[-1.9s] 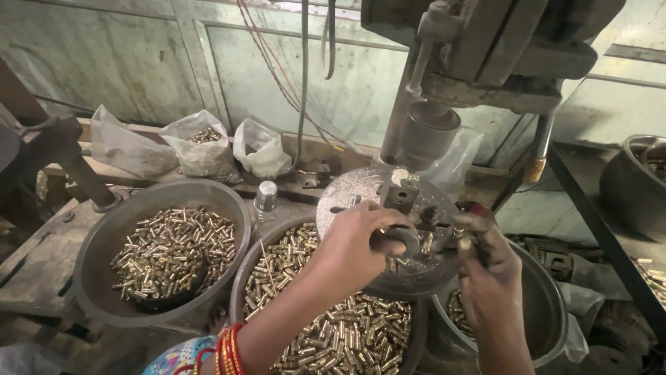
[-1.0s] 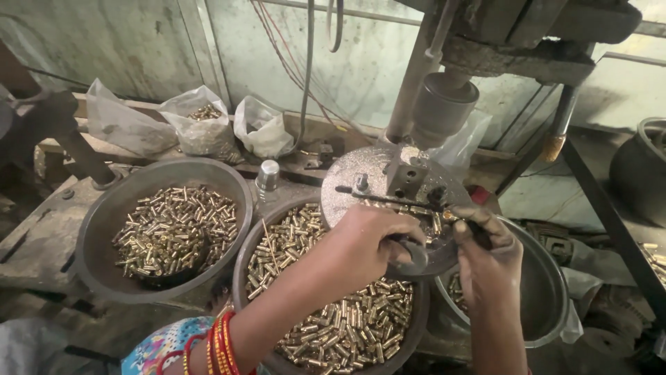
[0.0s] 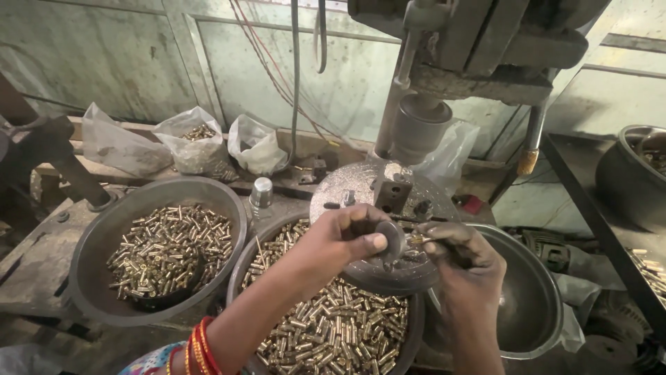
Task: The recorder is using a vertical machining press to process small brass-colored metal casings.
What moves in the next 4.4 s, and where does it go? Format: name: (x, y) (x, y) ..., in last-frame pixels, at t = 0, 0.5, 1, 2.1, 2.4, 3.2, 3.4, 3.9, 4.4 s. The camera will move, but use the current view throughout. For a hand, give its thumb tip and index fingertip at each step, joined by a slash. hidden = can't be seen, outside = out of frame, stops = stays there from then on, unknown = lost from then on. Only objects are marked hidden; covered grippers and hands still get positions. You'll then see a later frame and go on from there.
dark round metal holder: (388, 241) (398, 234) (393, 230) (384, 212) (387, 213) (395, 211) (395, 212) (394, 208) (396, 214)
small brass casing: (417, 241) (431, 225) (424, 235) hidden hidden hidden hidden hidden hidden
left hand: (383, 242)/(392, 229) (392, 232)/(402, 228) (382, 232)/(391, 228) (371, 222)/(387, 203) (369, 225)/(388, 201) (385, 207)/(377, 155) (393, 211)/(377, 151) (381, 210)/(380, 152) (390, 216)/(378, 154)
right hand: (424, 246)/(434, 233) (441, 231)/(450, 221) (434, 236)/(432, 225) (422, 233)/(430, 215) (422, 235)/(426, 218) (455, 234)/(462, 218) (510, 218)/(519, 198) (618, 104)/(638, 85) (616, 127)/(609, 121)

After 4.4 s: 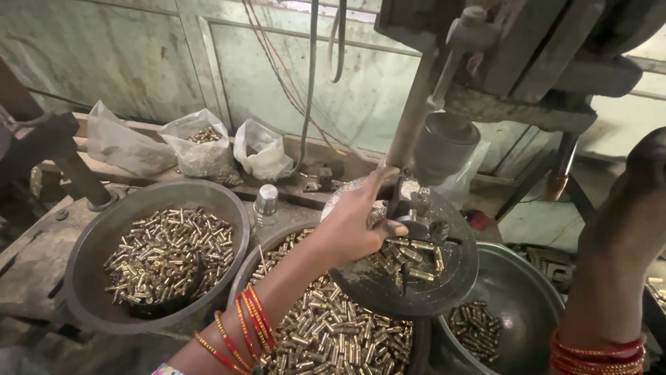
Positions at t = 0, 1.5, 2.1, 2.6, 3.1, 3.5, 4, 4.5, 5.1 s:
dark round metal holder: (411, 229) (416, 232) (408, 225) (410, 225) (395, 222) (410, 225) (402, 237) (408, 236) (406, 245)
small brass casing: hidden hidden hidden hidden hidden (482, 243) (452, 247) (433, 241) (427, 247)
left hand: (405, 230)/(395, 167) (398, 231)/(395, 180) (400, 232)/(413, 213) (406, 230)/(418, 219) (405, 233)/(406, 212) (414, 233)/(429, 211) (405, 247)/(412, 220) (410, 244)/(419, 231) (404, 248)/(411, 237)
right hand: (641, 153)/(632, 146) (526, 125)/(530, 113) (460, 297)/(455, 290) (441, 294)/(438, 289) (499, 279)/(494, 262) (493, 254)/(492, 239) (461, 255)/(461, 239) (451, 246)/(450, 232) (437, 246)/(432, 234)

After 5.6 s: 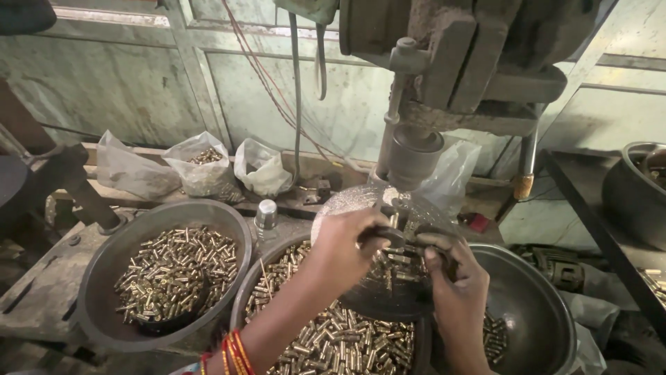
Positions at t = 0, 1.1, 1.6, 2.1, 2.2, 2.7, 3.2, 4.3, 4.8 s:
dark round metal holder: (389, 235) (390, 234) (397, 238) (392, 235) (393, 236) (391, 232) (388, 251) (385, 229) (392, 224)
small brass casing: hidden hidden hidden hidden hidden hidden (452, 254) (387, 216) (394, 211)
left hand: (384, 241)/(389, 227) (379, 237)/(374, 177) (378, 242)/(380, 192) (376, 238)/(392, 219) (381, 244)/(396, 223) (385, 237)/(398, 222) (392, 263)/(407, 241) (377, 228)/(365, 174) (383, 223)/(368, 185)
right hand: (427, 252)/(422, 238) (502, 152)/(534, 109) (500, 122)/(516, 104) (475, 214)/(468, 203) (451, 269)/(447, 263) (439, 288)/(438, 284) (464, 260)/(467, 247) (502, 158)/(542, 134) (503, 106)/(509, 100)

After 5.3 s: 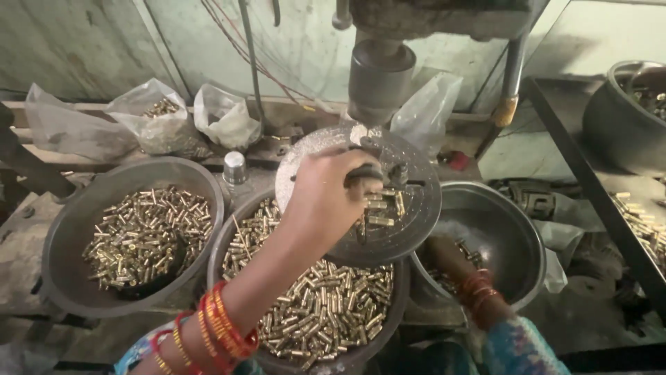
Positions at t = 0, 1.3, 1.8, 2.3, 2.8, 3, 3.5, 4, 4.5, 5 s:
dark round metal holder: (364, 174) (358, 202) (354, 170) (364, 172) (374, 175) (365, 177) (367, 174) (363, 180) (369, 201) (370, 202)
small brass casing: hidden (384, 197) (364, 156) (366, 159) (375, 161) (366, 162) hidden hidden hidden hidden
small brass casing: hidden hidden hidden hidden hidden hidden hidden hidden (415, 194) (390, 194)
left hand: (369, 182)/(378, 168) (358, 208)/(364, 195) (355, 182)/(356, 162) (360, 176)/(336, 116) (364, 179)/(354, 123) (360, 177)/(336, 126) (356, 183)/(372, 162) (369, 190)/(375, 175) (370, 215)/(382, 190) (364, 209)/(372, 196)
right hand: (421, 249)/(417, 252) (396, 203)/(398, 188) (394, 191)/(392, 168) (455, 149)/(490, 113) (486, 20)/(493, 12) (479, 29)/(485, 23) (435, 258)/(432, 255) (426, 245)/(419, 243) (431, 197)/(435, 187) (399, 196)/(394, 184)

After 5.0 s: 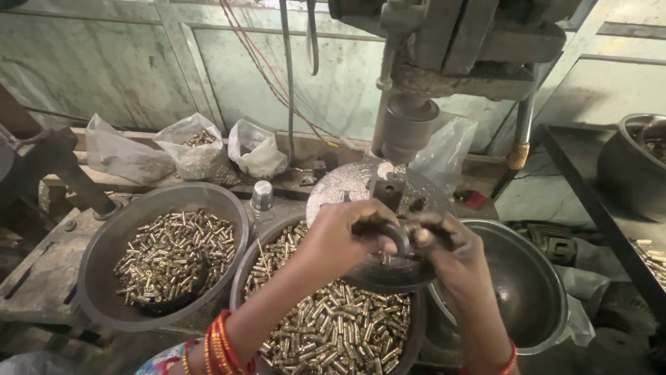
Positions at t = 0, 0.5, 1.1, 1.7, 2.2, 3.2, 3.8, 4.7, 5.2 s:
dark round metal holder: (393, 236) (387, 203) (390, 203) (394, 212) (383, 204) (383, 227) (403, 244) (400, 239) (398, 238)
steel press lever with orange tip: (523, 128) (523, 128) (524, 106) (524, 116) (524, 127) stops
small brass casing: (411, 230) (402, 212) (391, 191) (397, 200) hidden hidden hidden hidden hidden
small brass casing: hidden hidden hidden hidden hidden (488, 233) (427, 230) (425, 224) (421, 235)
left hand: (388, 243)/(395, 231) (377, 206)/(378, 193) (387, 206)/(374, 145) (394, 218)/(380, 164) (386, 211)/(385, 193) (391, 240)/(399, 219) (403, 256)/(413, 228) (400, 253)/(409, 224) (396, 248)/(405, 225)
right hand: (419, 233)/(414, 222) (421, 223)/(421, 208) (501, 113)/(510, 95) (492, 96)/(501, 89) (444, 267)/(439, 259) (489, 241)/(489, 230) (430, 233)/(428, 219) (436, 224)/(430, 218) (428, 230)/(422, 222)

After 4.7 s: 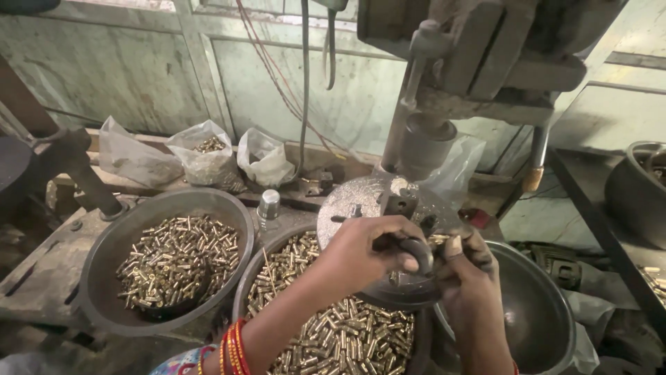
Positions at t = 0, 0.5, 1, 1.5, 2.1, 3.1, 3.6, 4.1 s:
dark round metal holder: (415, 255) (413, 254) (395, 229) (399, 223) (405, 221) (403, 223) (402, 221) (404, 227)
small brass casing: (438, 241) (434, 252) (409, 215) hidden hidden hidden hidden hidden
left hand: (415, 269)/(425, 240) (411, 264)/(421, 241) (401, 232)/(401, 219) (397, 222)/(397, 211) (403, 222)/(396, 212) (407, 234)/(391, 167) (409, 231)/(388, 167) (411, 236)/(394, 170)
right hand: (449, 241)/(444, 235) (441, 247)/(435, 239) (463, 242)/(451, 227) (451, 242)/(441, 229) (456, 241)/(447, 229) (452, 249)/(451, 233) (516, 208)/(568, 185) (520, 146)/(508, 125)

